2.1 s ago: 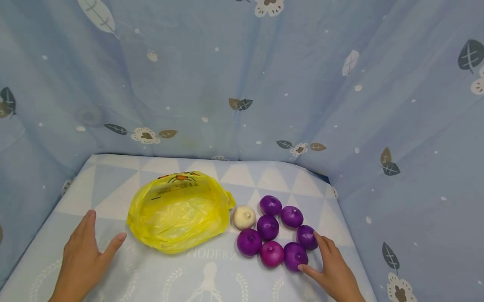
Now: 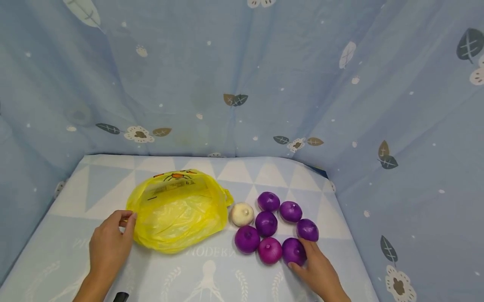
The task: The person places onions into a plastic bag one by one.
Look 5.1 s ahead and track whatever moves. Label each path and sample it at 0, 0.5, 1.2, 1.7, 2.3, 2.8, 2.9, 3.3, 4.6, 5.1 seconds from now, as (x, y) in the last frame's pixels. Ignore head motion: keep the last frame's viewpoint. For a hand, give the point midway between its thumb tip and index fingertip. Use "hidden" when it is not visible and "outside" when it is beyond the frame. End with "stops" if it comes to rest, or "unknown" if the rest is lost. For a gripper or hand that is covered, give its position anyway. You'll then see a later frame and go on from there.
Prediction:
purple onion: (293, 251) (294, 241) (267, 226) (235, 219) (206, 217) (182, 214) (176, 211) (167, 205) (154, 200) (153, 199)
right hand: (292, 250) (294, 243) (267, 228) (234, 220) (204, 218) (181, 214) (175, 212) (165, 204) (150, 200) (153, 203)

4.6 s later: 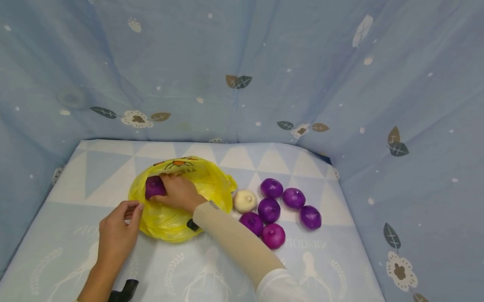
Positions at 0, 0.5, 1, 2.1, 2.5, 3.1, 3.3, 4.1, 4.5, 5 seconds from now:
magenta onion: (273, 236) (273, 236) (273, 236) (273, 236) (273, 236) (273, 236) (274, 234) (274, 235) (274, 232) (258, 224)
right hand: (152, 187) (155, 190) (176, 202) (264, 229) (271, 235) (272, 237) (272, 237) (273, 236) (272, 235) (257, 225)

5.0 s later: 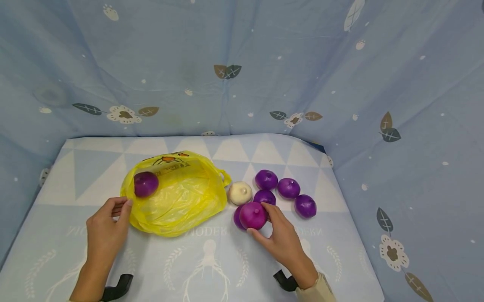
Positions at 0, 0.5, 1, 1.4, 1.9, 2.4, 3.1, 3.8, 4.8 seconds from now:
magenta onion: (253, 216) (222, 207) (195, 199) (178, 183) (168, 172) stops
right hand: (253, 217) (220, 208) (193, 199) (176, 184) (168, 174) (167, 175) (169, 175) (168, 179) (218, 204)

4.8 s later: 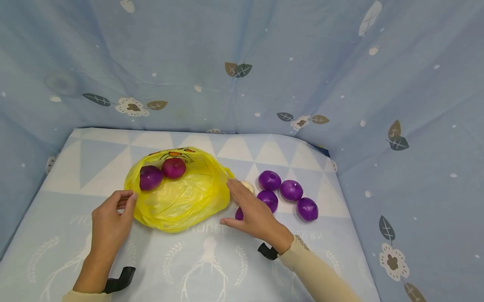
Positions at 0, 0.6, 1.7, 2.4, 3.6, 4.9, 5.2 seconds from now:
purple onion: (307, 209) (307, 209) (307, 209) (306, 210) (281, 207) (204, 188) (196, 182)
right hand: (221, 202) (274, 201) (309, 205) (306, 211) (278, 209) (202, 188) (194, 182)

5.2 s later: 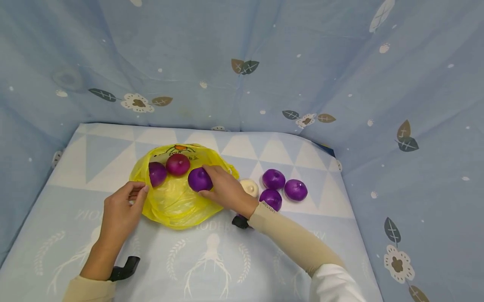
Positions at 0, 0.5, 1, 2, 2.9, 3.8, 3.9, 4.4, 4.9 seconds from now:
purple onion: (200, 180) (197, 169) (195, 162) (197, 159) stops
right hand: (198, 179) (197, 170) (195, 162) (199, 164) (205, 188) (248, 204) (251, 205) (250, 216) (249, 215)

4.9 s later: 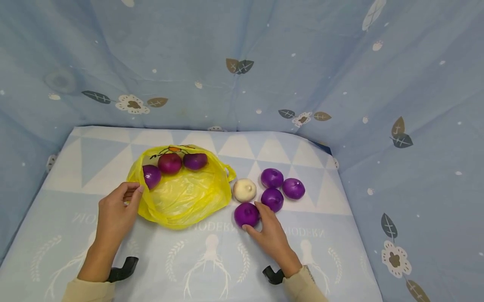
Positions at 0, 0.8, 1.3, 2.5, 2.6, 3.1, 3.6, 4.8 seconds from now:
purple onion: (247, 216) (244, 218) (241, 222) (212, 204) (208, 202) (203, 188) (205, 181) (204, 177)
right hand: (247, 214) (245, 219) (241, 223) (212, 206) (208, 203) (202, 189) (204, 181) (204, 179)

